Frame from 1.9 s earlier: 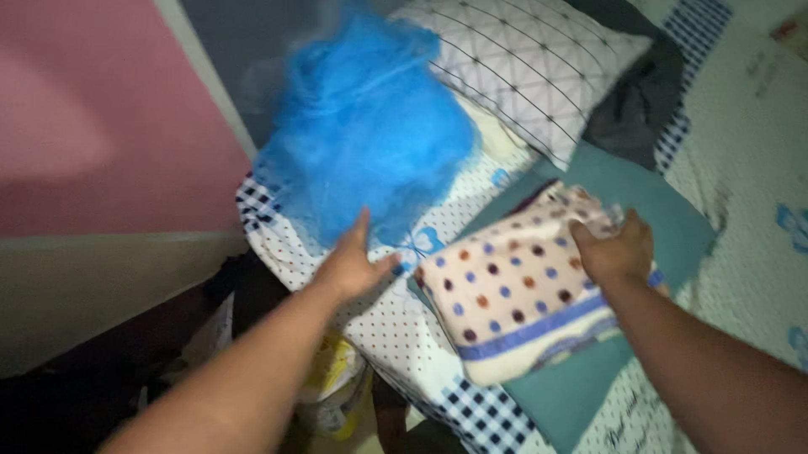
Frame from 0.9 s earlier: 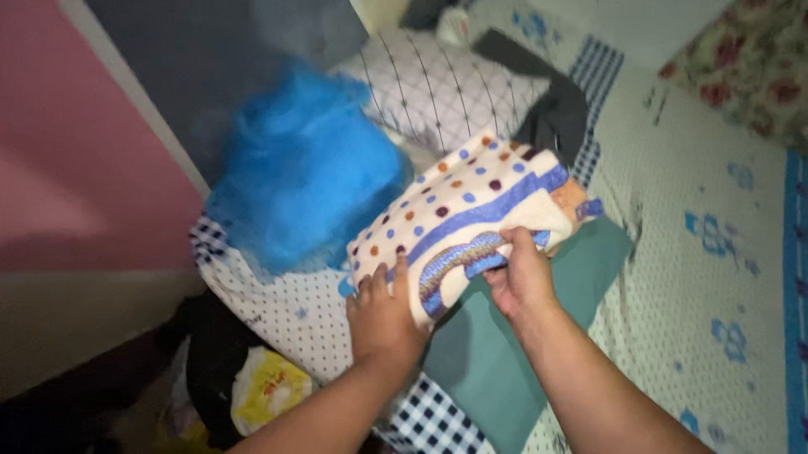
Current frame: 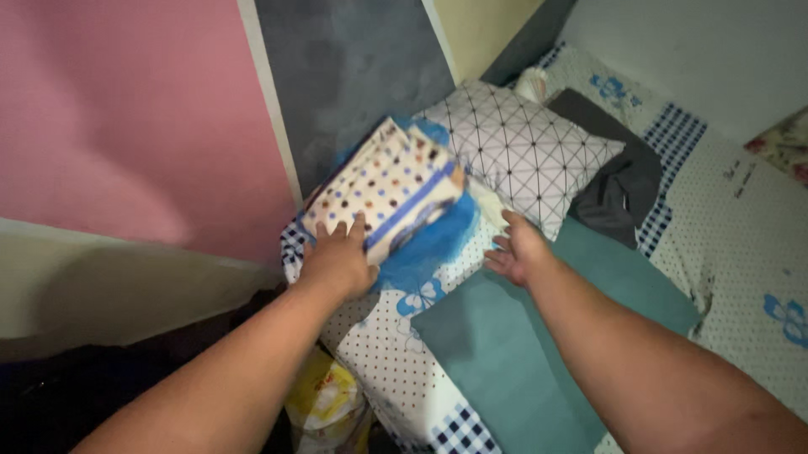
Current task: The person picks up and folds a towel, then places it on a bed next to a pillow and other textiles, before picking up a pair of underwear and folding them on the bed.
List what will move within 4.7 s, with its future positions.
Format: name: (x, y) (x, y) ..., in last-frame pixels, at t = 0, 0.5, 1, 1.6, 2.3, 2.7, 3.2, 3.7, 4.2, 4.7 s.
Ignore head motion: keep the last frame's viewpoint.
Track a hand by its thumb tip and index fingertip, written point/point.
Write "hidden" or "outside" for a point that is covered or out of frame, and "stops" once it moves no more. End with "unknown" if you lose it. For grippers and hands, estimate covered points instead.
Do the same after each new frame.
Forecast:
folded polka-dot towel: (383, 192) (388, 209) stops
teal pillow: (524, 340) (524, 340) (524, 340) (549, 318) (580, 361) (578, 164) (436, 188) stops
left hand: (373, 270)/(357, 210) (422, 286)/(398, 241) (442, 334)/(414, 305) (465, 303)/(458, 296) (516, 234)/(511, 196) (425, 38)/outside (339, 217)/(308, 164) (349, 249)/(334, 215) (382, 326)/(385, 275) outside/(484, 444)
right hand: (506, 212)/(506, 228) (576, 292)/(584, 305) (589, 383)/(599, 408) (606, 403)/(592, 407) (726, 394)/(687, 387) outside (567, 237)/(561, 233) (716, 313)/(684, 287) outside outside

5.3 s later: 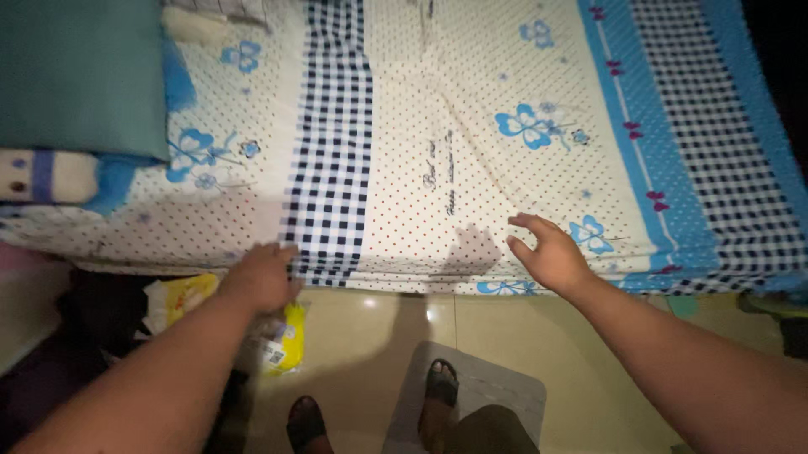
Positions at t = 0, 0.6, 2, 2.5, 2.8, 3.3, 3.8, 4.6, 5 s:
patterned bed sheet: (442, 107) (426, 176) (464, 49) (464, 49) (464, 49) (464, 49) (464, 49) (762, 118) (762, 110)
left hand: (296, 285)/(290, 246) (312, 251)/(310, 247) (590, 233)/(557, 173) (787, 126)/(781, 42) outside outside outside outside outside
right hand: (509, 243)/(512, 222) (490, 256)/(488, 252) outside outside outside outside outside outside outside

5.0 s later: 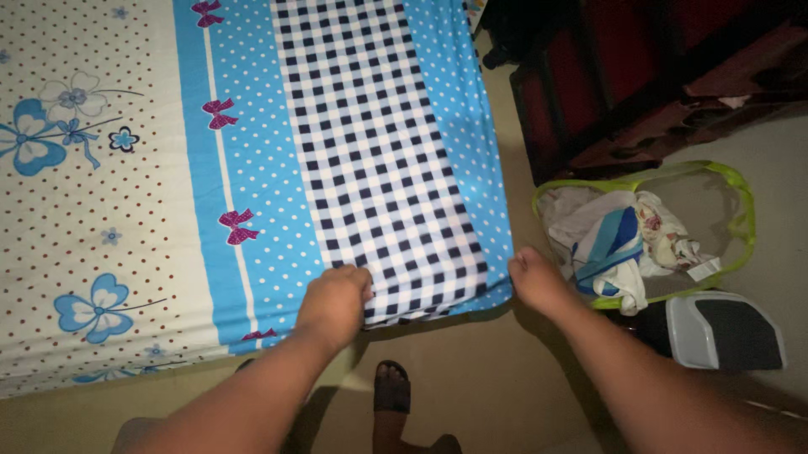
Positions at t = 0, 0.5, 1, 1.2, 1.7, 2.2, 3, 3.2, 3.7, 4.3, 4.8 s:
patterned bed sheet: (208, 145) outside outside outside outside outside outside outside outside outside outside
left hand: (367, 291)/(362, 294) (375, 327)/(366, 299) (291, 204)/(263, 177) (278, 77)/(253, 59) outside outside outside outside outside outside (398, 5)/(390, 7)
right hand: (514, 262)/(518, 268) (503, 296)/(508, 295) (577, 315)/(570, 304) (601, 233)/(599, 238) outside outside outside outside outside outside outside

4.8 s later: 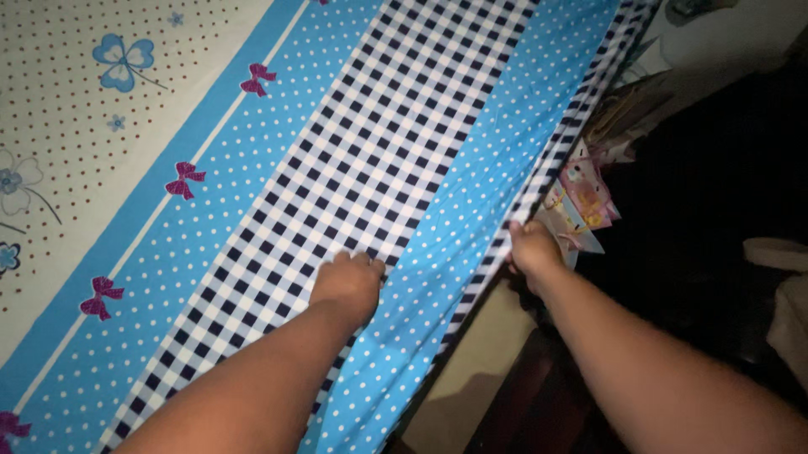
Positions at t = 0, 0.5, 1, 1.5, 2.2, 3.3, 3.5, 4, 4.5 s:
patterned bed sheet: (215, 145) (138, 130) outside stops
left hand: (375, 290)/(374, 271) (380, 325)/(372, 298) (208, 292)/(205, 244) unknown
right hand: (510, 225)/(509, 238) (515, 247)/(531, 250) (575, 260)/(586, 240) unknown

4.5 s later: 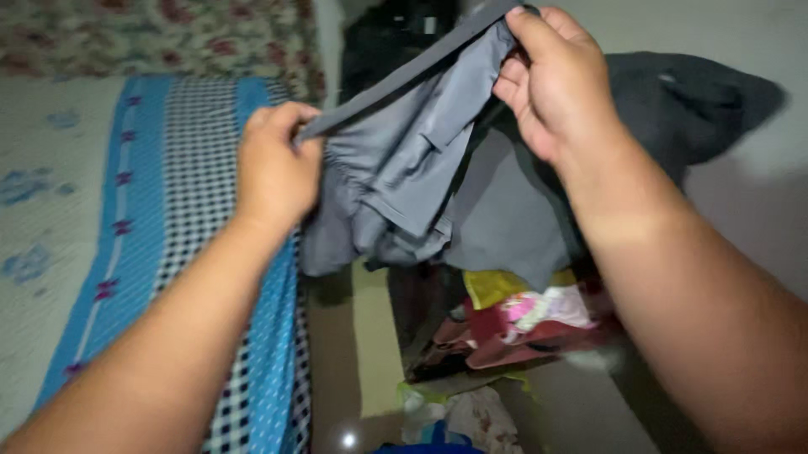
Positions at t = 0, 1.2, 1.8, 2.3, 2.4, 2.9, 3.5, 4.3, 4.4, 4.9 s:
gray boxer briefs: (398, 158) (193, 297) (249, 334) (218, 316) (211, 323) (192, 285) (192, 314) (187, 365) (188, 348) (171, 384)
left hand: (320, 133)/(313, 117) (144, 282)/(138, 261) (159, 360)/(168, 334) (96, 271)/(98, 262) (88, 256)/(104, 244) (67, 231)/(47, 222) (42, 246)/(81, 235) (108, 273)/(99, 268) (87, 241)/(81, 240) (44, 337)/(59, 305)
right hand: (518, 14)/(504, 18) (308, 126)/(302, 130) (448, 222)/(449, 191) (430, 235)/(418, 233) (409, 238)/(413, 230) (398, 211)/(421, 212) (389, 239)/(406, 208) (365, 212)/(373, 229) (365, 224)/(386, 240) (418, 307)/(418, 282)

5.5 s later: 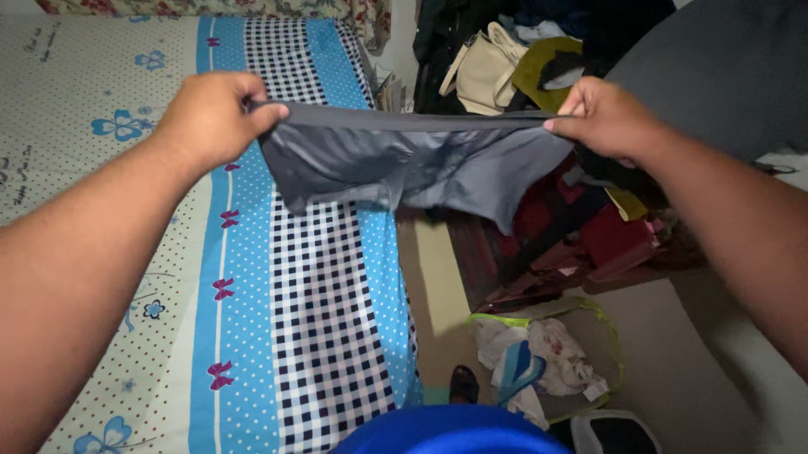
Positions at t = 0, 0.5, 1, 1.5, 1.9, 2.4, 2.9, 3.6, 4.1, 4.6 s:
gray boxer briefs: (410, 158) (415, 175) (418, 201) (410, 204) (381, 209) (315, 243) (254, 211) (275, 293) (277, 299) (285, 289)
left hand: (285, 114)/(258, 106) (279, 117)/(270, 121) (347, 121)/(337, 129) (321, 116)/(318, 115) (269, 175)/(267, 180) (175, 238)/(173, 237) (152, 290)/(147, 299) (248, 371)/(234, 383) (270, 333)/(258, 335) (333, 338)/(319, 321)
right hand: (545, 125)/(564, 118) (573, 108)/(558, 108) (490, 111)/(489, 123) (531, 110)/(525, 116) (509, 128)/(505, 132) (423, 163)/(420, 167) (364, 172)/(364, 171) (330, 254)/(330, 245) (320, 340)/(307, 325) (338, 300)/(337, 288)

